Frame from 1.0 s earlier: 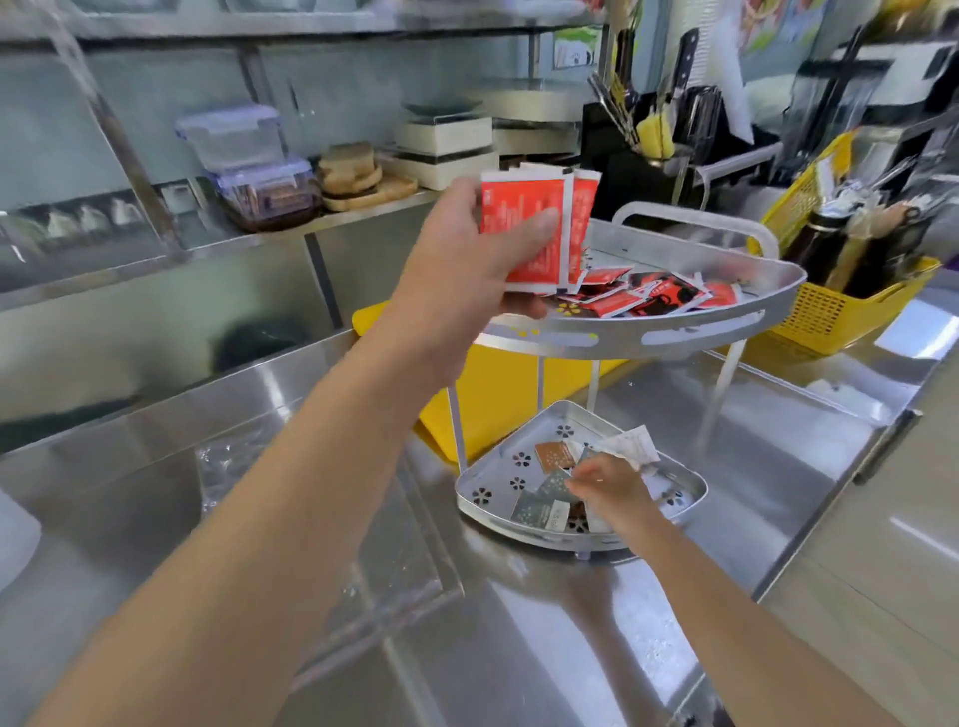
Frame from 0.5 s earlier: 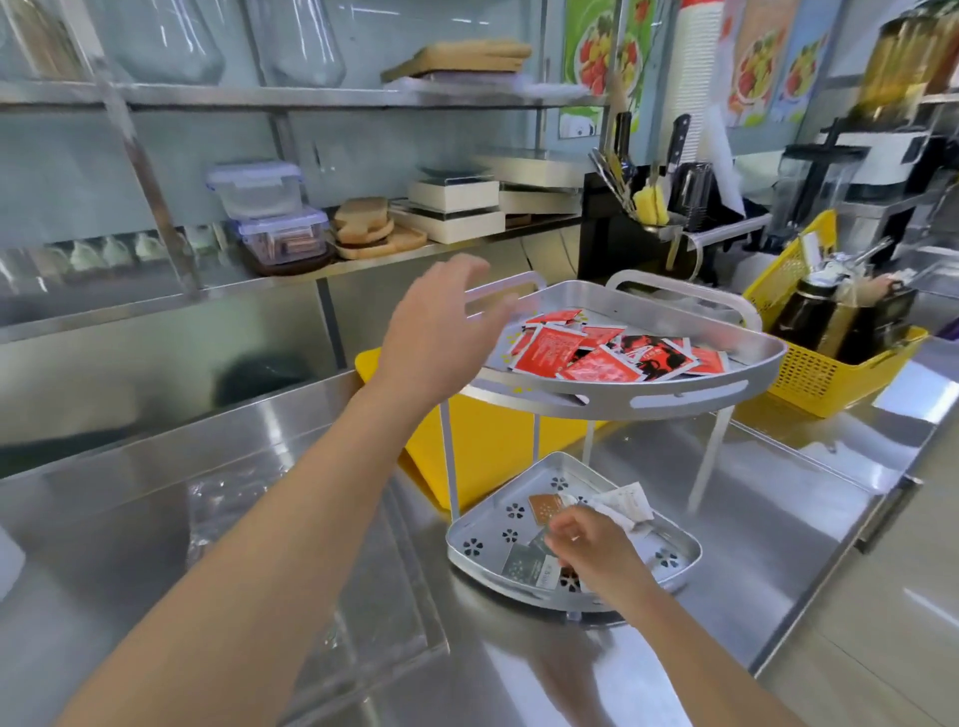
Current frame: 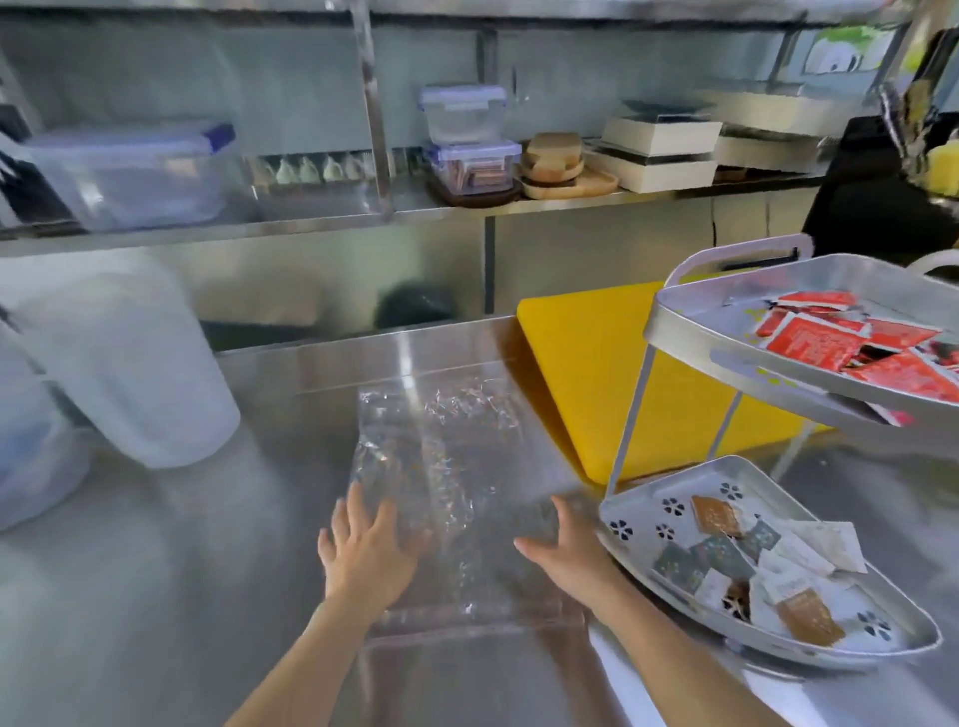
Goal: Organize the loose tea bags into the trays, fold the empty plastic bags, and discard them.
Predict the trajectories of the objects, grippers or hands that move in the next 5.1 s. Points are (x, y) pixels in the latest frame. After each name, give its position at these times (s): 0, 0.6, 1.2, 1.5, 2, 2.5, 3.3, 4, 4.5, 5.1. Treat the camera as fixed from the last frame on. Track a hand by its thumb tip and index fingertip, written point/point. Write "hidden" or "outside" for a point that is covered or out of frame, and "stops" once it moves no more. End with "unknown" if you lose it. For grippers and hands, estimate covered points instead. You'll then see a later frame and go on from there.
clear empty plastic bags: (453, 502) (442, 536) (455, 566) (450, 529) (435, 498) (433, 540) (379, 475) (390, 456) (392, 504) (398, 514)
left hand: (428, 524)/(394, 481) (387, 536)/(365, 563) (378, 541)/(379, 549) (345, 504)/(358, 501) (310, 506)/(314, 502) (288, 453)/(332, 482) (300, 406)/(294, 374) (251, 462)/(284, 408) (277, 475)/(289, 436) (279, 500)/(300, 489)
right hand: (513, 532)/(548, 491) (502, 544)/(506, 533) (517, 535)/(521, 527) (519, 515)/(511, 493) (526, 475)/(509, 460) (552, 465)/(516, 465) (382, 461)/(375, 436) (384, 458)/(401, 426) (422, 501)/(414, 425) (438, 461)/(441, 456)

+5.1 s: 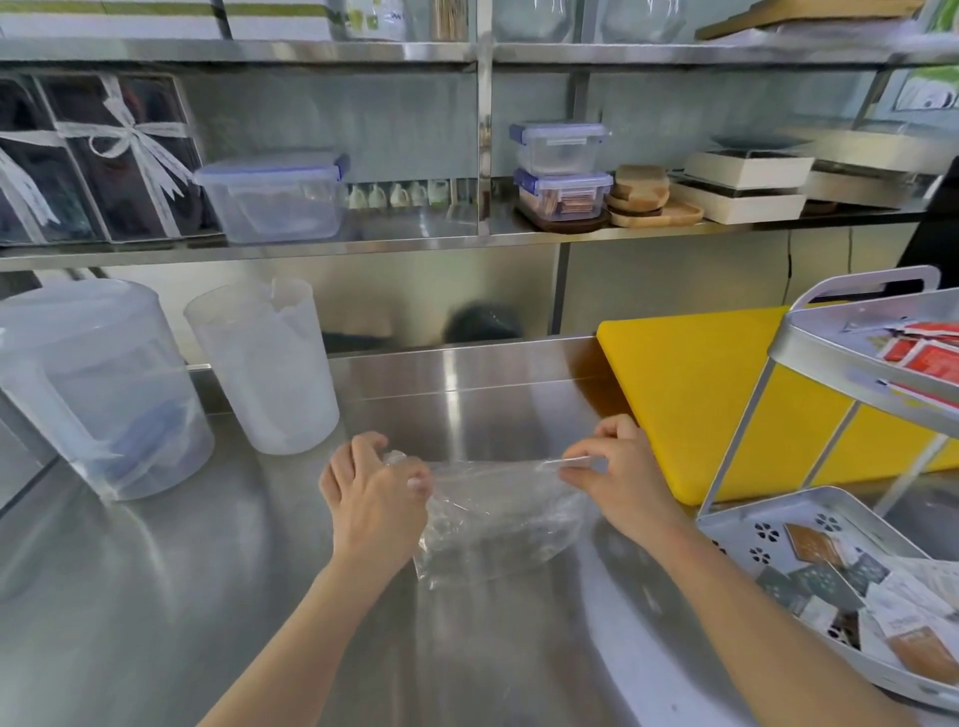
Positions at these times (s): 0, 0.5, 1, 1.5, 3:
clear empty plastic bags: (494, 513) (488, 506) (538, 532) (565, 580) (703, 723)
left hand: (414, 483)/(429, 475) (467, 483)/(467, 490) (525, 513)/(531, 503) (508, 524)/(520, 495) (671, 709)/(658, 712)
right hand: (558, 460)/(559, 456) (522, 468)/(565, 377) (564, 536)/(553, 495) (581, 549)/(595, 541) (757, 710)/(756, 662)

